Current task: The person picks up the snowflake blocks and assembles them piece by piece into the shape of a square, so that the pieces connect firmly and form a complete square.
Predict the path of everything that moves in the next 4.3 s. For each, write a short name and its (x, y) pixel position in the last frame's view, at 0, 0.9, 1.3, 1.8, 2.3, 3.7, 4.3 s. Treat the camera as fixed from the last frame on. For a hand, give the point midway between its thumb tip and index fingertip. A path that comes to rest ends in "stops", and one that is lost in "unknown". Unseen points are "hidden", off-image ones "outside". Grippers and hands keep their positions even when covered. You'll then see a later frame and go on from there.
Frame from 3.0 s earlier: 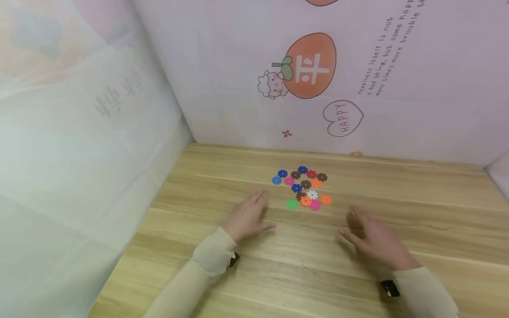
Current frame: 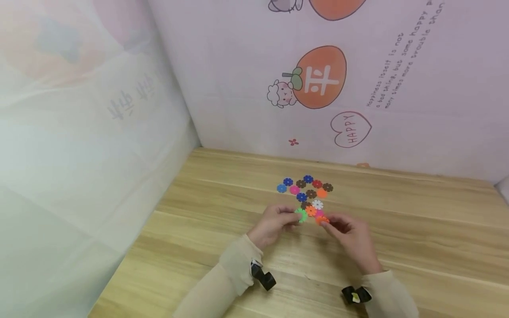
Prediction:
green snowflake block: (301, 215) (305, 220) (305, 222) (298, 218) (291, 217) stops
orange snowflake block: (322, 219) (315, 225) (313, 226) (308, 222) (301, 220) (303, 222) (303, 223)
pink snowflake block: (320, 213) (320, 213) (320, 213) (320, 213) (320, 213) (318, 226) (315, 226)
right hand: (326, 221) (320, 227) (318, 229) (319, 224) (330, 221) (324, 223) (320, 223)

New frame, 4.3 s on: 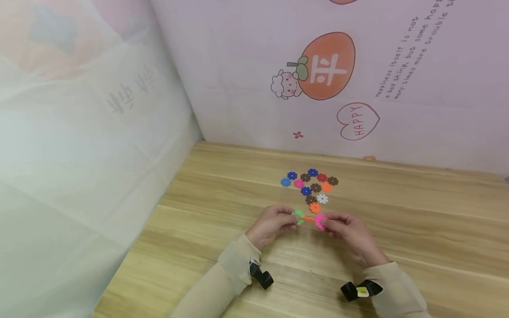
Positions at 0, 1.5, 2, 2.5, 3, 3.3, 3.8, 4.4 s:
orange snowflake block: (309, 219) (303, 216) stops
pink snowflake block: (321, 222) (313, 218) stops
orange snowflake block: (315, 208) (315, 208) (315, 208) (318, 208) (325, 215) (324, 217) (322, 218) (320, 218)
left hand: (304, 216) (300, 214) stops
right hand: (325, 219) (327, 212) (324, 208) (324, 211) (329, 217) (329, 220) stops

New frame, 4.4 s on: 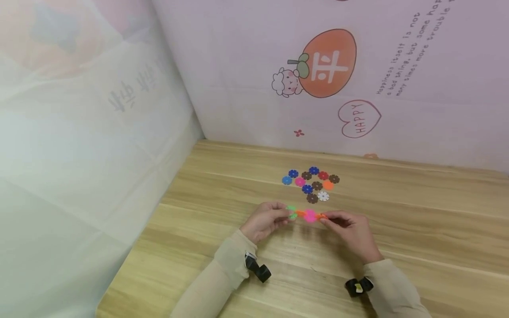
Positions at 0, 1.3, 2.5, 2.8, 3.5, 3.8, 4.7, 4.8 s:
white snowflake block: (323, 196) (323, 195) (340, 206) (337, 218) (330, 219) stops
right hand: (326, 220) (332, 198) (342, 205) (343, 215) (336, 217) (335, 217) (330, 219) (330, 218)

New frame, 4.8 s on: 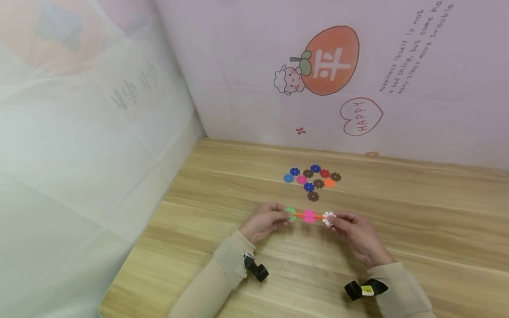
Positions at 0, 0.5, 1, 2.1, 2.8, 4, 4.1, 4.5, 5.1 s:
green snowflake block: (291, 214) (292, 226) (293, 232) (289, 220) (297, 219) (298, 220) (298, 220) (297, 221) (292, 214)
orange snowflake block: (300, 216) (300, 223) (297, 223) (291, 211) (297, 210) (298, 211) (298, 212) (297, 212) (292, 206)
pink snowflake block: (310, 216) (308, 220) (302, 215) (291, 202) (298, 202) (299, 203) (298, 202) (299, 201) (294, 197)
orange snowflake block: (319, 217) (316, 217) (306, 208) (293, 194) (299, 194) (299, 195) (299, 194) (300, 193) (294, 189)
white snowflake block: (328, 219) (325, 213) (310, 200) (294, 187) (300, 187) (301, 187) (301, 186) (301, 186) (295, 181)
brown snowflake block: (313, 196) (313, 196) (313, 196) (313, 200) (309, 221) (306, 222) (306, 221) (305, 221) (301, 217)
left hand: (296, 215) (298, 228) (298, 230) (295, 219) (302, 217) (302, 218) (301, 218) (300, 218) (295, 213)
right hand: (332, 216) (330, 211) (322, 196) (320, 201) (317, 223) (312, 224) (312, 224) (311, 224) (328, 207)

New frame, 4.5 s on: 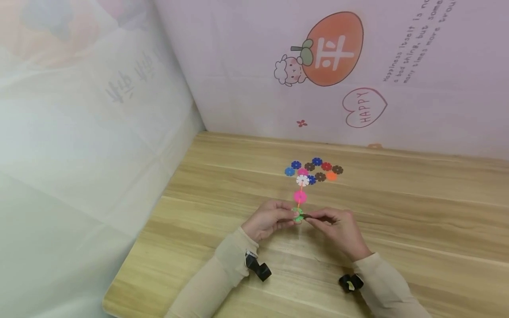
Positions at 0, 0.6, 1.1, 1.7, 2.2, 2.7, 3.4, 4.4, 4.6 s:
green snowflake block: (298, 216) (293, 209) (289, 211) (288, 210) (294, 210) (296, 210) stops
orange snowflake block: (299, 207) (294, 200) (290, 202) (289, 202) (294, 201) (297, 201) stops
pink snowflake block: (301, 196) (295, 192) (291, 192) (290, 193) (295, 191) (297, 191) stops
orange snowflake block: (301, 188) (295, 184) (292, 184) (291, 184) (295, 184) (298, 183) stops
white snowflake block: (303, 180) (296, 176) (292, 177) (290, 177) (297, 175) (299, 175) (299, 176) (303, 177) (303, 177)
brown snowflake block: (307, 216) (303, 212) (299, 213) (297, 211) (304, 211) (306, 212) stops
orange snowflake block: (332, 176) (332, 176) (332, 176) (331, 177) (325, 202) (320, 211) (317, 217) stops
left hand: (302, 213) (297, 208) (293, 209) (293, 209) (298, 208) stops
right hand: (313, 219) (330, 202) (339, 181) (336, 180) (331, 202) (326, 211) (323, 215) stops

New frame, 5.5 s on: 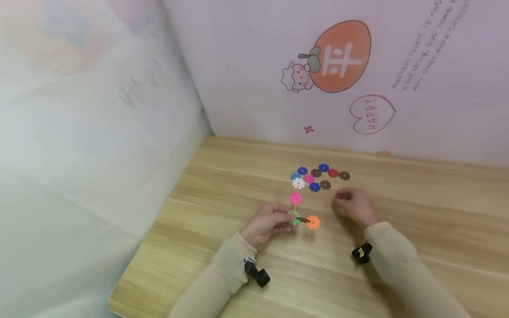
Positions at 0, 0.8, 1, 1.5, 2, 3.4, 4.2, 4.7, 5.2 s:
brown snowflake block: (325, 185) (326, 183) (329, 185) (333, 205) (331, 223) (327, 226) (320, 225) (318, 224) (317, 222)
right hand: (339, 197) (331, 183) (333, 186) (337, 206) (336, 226) (332, 227) (337, 216) (327, 189) (324, 184)

